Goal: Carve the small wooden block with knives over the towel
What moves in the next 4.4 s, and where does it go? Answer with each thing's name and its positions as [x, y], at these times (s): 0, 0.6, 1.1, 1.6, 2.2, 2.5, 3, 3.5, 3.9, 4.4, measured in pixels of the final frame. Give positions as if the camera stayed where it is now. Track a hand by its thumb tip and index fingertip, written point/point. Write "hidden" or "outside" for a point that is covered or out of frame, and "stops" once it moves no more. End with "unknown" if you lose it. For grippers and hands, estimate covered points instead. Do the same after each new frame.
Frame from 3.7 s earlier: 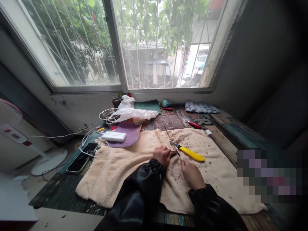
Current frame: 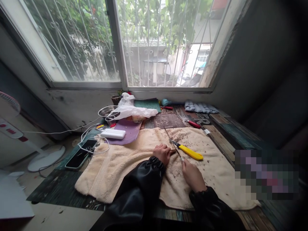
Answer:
right hand: [182, 162]/[182, 164] [181, 160]/[181, 163] [183, 161]/[181, 165] [181, 163]/[181, 164] [181, 160]/[180, 162] [183, 164]/[181, 167] [183, 163]/[181, 167] [183, 161]/[182, 166] [184, 161]/[184, 167] [188, 163]/[187, 167]

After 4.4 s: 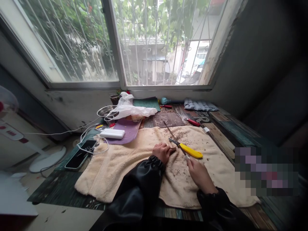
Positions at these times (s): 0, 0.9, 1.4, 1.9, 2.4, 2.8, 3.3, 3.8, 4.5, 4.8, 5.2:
right hand: [187, 160]/[186, 165] [182, 160]/[181, 163] [183, 162]/[181, 166] [182, 164]/[181, 166] [183, 161]/[183, 166] [183, 160]/[182, 164] [180, 157]/[180, 161] [180, 156]/[179, 159] [182, 161]/[180, 164] [181, 158]/[179, 162] [180, 156]/[179, 160]

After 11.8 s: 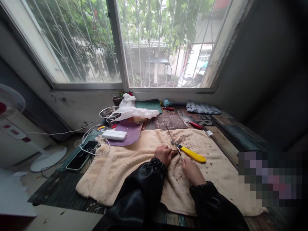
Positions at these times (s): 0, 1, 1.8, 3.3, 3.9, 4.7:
small brown wooden block: [174, 152] [175, 153] [174, 153] [171, 153] [167, 154] [172, 153]
left hand: [174, 153]/[172, 154] [175, 154]/[173, 154] [174, 153]/[172, 154] [167, 147]/[169, 146] [156, 141]/[158, 148] [171, 155]/[169, 153]
right hand: [183, 161]/[183, 165] [184, 163]/[183, 168] [185, 164]/[184, 170] [187, 167]/[185, 172] stops

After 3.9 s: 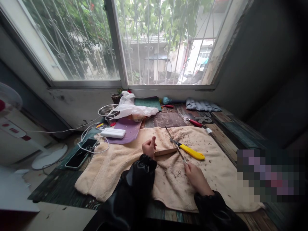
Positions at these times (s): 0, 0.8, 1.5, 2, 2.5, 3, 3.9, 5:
small brown wooden block: [166, 152] [171, 151] [166, 152] [173, 150] [174, 151] [174, 151] [173, 150] [172, 149]
left hand: [155, 139]/[157, 146] [170, 152]/[168, 151] [152, 137]/[157, 134] [177, 151]/[174, 151] [176, 150]/[174, 152] [175, 151]/[173, 152] [172, 151]/[171, 150] [171, 150]/[170, 150]
right hand: [186, 164]/[185, 170] [186, 165]/[185, 170] [186, 164]/[185, 169] [185, 163]/[184, 168] [184, 162]/[183, 166] [184, 163]/[183, 167] [183, 161]/[182, 166] [182, 159]/[181, 163]

